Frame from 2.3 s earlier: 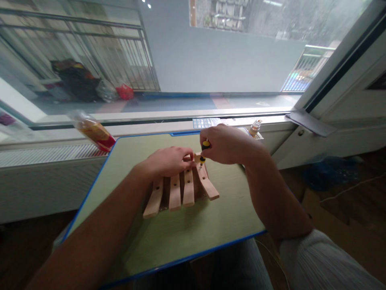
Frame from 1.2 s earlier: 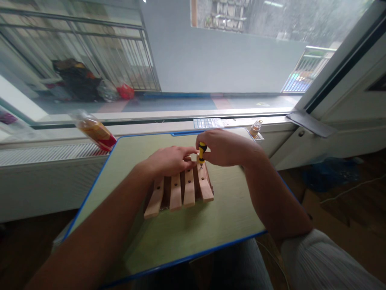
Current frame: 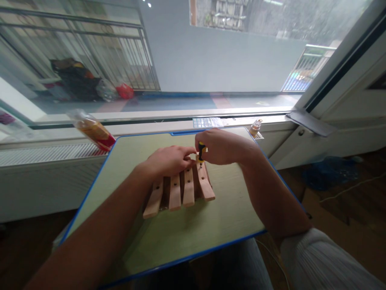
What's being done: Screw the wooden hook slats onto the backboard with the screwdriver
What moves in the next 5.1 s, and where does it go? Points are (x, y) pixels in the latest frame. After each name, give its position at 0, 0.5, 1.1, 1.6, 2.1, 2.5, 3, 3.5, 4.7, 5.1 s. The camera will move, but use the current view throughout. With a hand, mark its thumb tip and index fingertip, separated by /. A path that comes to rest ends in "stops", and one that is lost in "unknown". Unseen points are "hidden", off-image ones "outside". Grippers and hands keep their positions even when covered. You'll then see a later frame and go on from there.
yellow and black screwdriver: (201, 152) (203, 152) (202, 152) (202, 151) (203, 151) (206, 160) (204, 155) (202, 151) (203, 152) (206, 153)
right hand: (208, 155)/(201, 154) (202, 153)/(205, 149) (206, 157)/(202, 154) (199, 155)/(205, 149) (200, 155)/(200, 149) (203, 151)/(199, 145) (195, 146)/(201, 143) (209, 148)/(200, 151) (208, 150)/(204, 151) (206, 150)/(210, 147)

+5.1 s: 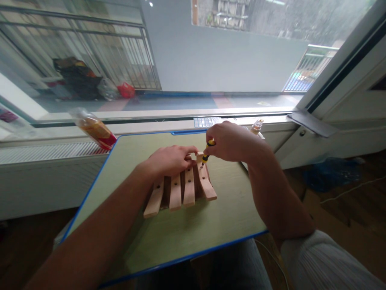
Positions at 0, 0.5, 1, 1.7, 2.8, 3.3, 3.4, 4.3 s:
right hand: (208, 150)/(211, 147) (199, 146)/(209, 146) (206, 150)/(208, 149) (202, 147)/(209, 145) (206, 152)/(206, 147) (203, 151)/(211, 147) (202, 149)/(212, 147) (208, 152)/(210, 151)

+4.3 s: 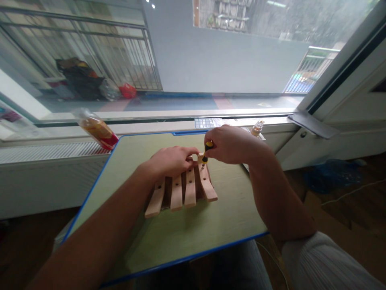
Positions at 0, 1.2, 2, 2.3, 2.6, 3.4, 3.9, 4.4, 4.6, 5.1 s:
yellow and black screwdriver: (206, 154) (205, 153) (204, 152) (202, 151) (208, 152) (223, 168) (248, 192) (225, 166) stops
wooden hook rack with four slats: (181, 186) (181, 186) (181, 186) (182, 186) (181, 185) (182, 183) (206, 208) (192, 179) (191, 179) (189, 179)
left hand: (198, 162)/(199, 155) (198, 162)/(200, 156) (198, 162)/(199, 156) (196, 162)/(196, 160) (191, 156)/(192, 149) (153, 189)/(154, 186) (167, 209)/(171, 205) (151, 187)/(154, 183) (148, 189)/(155, 187) (146, 186)/(145, 189)
right hand: (209, 153)/(211, 152) (208, 152)/(207, 151) (198, 149)/(209, 149) (198, 156)/(204, 154) (201, 160)/(206, 162) (213, 169)/(214, 164) (231, 193)/(234, 182) (213, 170)/(215, 160) (213, 171)/(215, 161) (216, 172)/(214, 161)

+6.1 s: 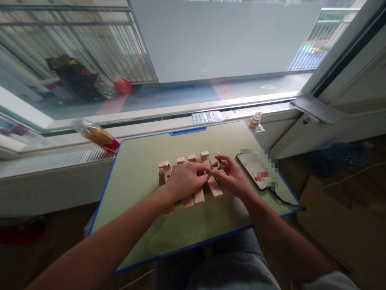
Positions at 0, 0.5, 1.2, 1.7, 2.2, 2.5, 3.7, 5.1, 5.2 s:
yellow and black screwdriver: (220, 165) (218, 165) (216, 165) (217, 166) (220, 166) (225, 158) (212, 158) stops
right hand: (211, 173)/(215, 159) (208, 172)/(213, 159) (208, 174)/(212, 160) (208, 174)/(212, 160) (211, 174)/(217, 156) (217, 161)/(217, 163) (205, 166)/(212, 168) (206, 165)/(217, 167) (205, 164)/(217, 166)

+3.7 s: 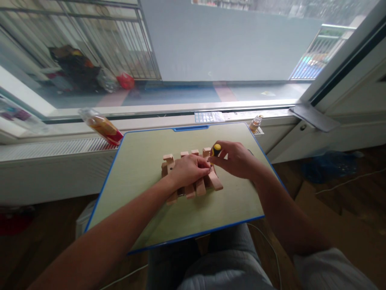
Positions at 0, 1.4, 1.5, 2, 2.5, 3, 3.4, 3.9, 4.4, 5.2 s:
left hand: (209, 170)/(210, 172) (209, 169)/(211, 168) (209, 169)/(211, 169) (211, 167)/(210, 169) (212, 168)/(210, 168) (216, 165)/(215, 161) (215, 165)/(215, 164) (219, 167)/(218, 162) stops
right hand: (209, 159)/(215, 161) (209, 158)/(220, 161) (209, 157)/(220, 160) (205, 160)/(212, 155) (206, 158)/(214, 151) (204, 161)/(215, 153) (213, 156)/(207, 142) (210, 160)/(221, 154) (217, 156)/(215, 150) (214, 156)/(220, 151)

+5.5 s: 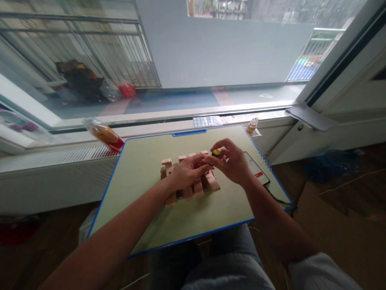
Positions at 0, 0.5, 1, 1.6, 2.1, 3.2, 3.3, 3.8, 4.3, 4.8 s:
right hand: (207, 160)/(214, 151) (206, 158)/(216, 151) (208, 156)/(210, 150) (207, 157)/(203, 150) (204, 161)/(212, 152) (211, 156)/(206, 149) (211, 157)/(208, 150) (210, 158)/(206, 150) (206, 160)/(212, 153) (211, 157)/(208, 151)

